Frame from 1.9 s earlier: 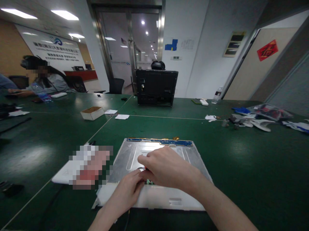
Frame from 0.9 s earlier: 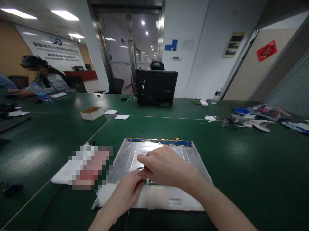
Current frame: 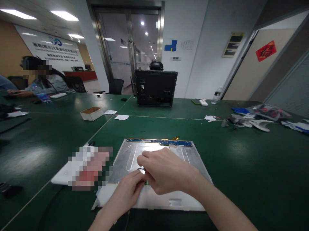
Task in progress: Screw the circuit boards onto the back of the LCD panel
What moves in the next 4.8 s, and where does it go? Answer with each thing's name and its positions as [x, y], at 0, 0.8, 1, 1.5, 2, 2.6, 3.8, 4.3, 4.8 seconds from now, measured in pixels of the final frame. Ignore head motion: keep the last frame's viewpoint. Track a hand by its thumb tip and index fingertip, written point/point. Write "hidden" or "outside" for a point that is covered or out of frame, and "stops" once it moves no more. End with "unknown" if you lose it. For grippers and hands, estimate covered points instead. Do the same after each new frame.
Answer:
right hand: [148, 178]/[145, 170] [145, 173]/[144, 169] [145, 174]/[146, 169] [144, 171]/[145, 167] [146, 175]/[144, 168] [146, 176]/[144, 170] [147, 177]/[145, 170] [148, 179]/[144, 172] [146, 175]/[145, 167]

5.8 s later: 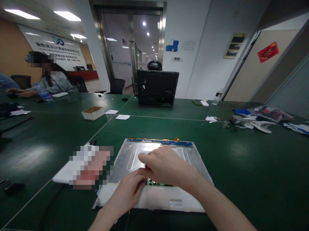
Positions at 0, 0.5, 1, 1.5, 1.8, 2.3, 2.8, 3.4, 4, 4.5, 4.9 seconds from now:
right hand: [141, 171]/[146, 165] [149, 174]/[145, 167] [149, 174]/[146, 167] [150, 176]/[146, 168] [142, 171]/[148, 166] [144, 171]/[144, 166] [148, 179]/[145, 171] [148, 177]/[144, 168] [140, 168]/[149, 166] [146, 168]/[146, 166] [147, 177]/[145, 168]

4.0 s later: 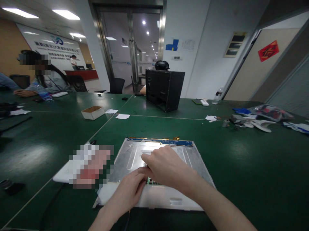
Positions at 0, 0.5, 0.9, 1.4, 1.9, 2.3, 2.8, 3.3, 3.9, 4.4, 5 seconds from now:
right hand: [140, 167]/[149, 165] [147, 168]/[147, 165] [147, 176]/[146, 167] [150, 172]/[146, 164] [147, 167]/[147, 161] [143, 167]/[147, 162] [140, 168]/[147, 164] [141, 169]/[147, 164] [140, 169]/[147, 164] [143, 172]/[146, 166] [146, 172]/[144, 167]

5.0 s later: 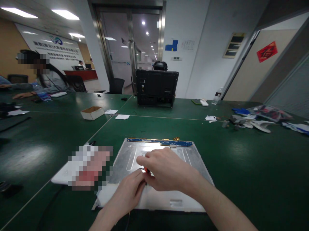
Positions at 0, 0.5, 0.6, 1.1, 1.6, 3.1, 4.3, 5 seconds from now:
right hand: [146, 174]/[144, 169] [147, 172]/[145, 168] [148, 175]/[144, 168] [147, 175]/[144, 168] [147, 176]/[143, 169] [139, 176]/[145, 167] [142, 171]/[146, 165] [146, 173]/[144, 167]

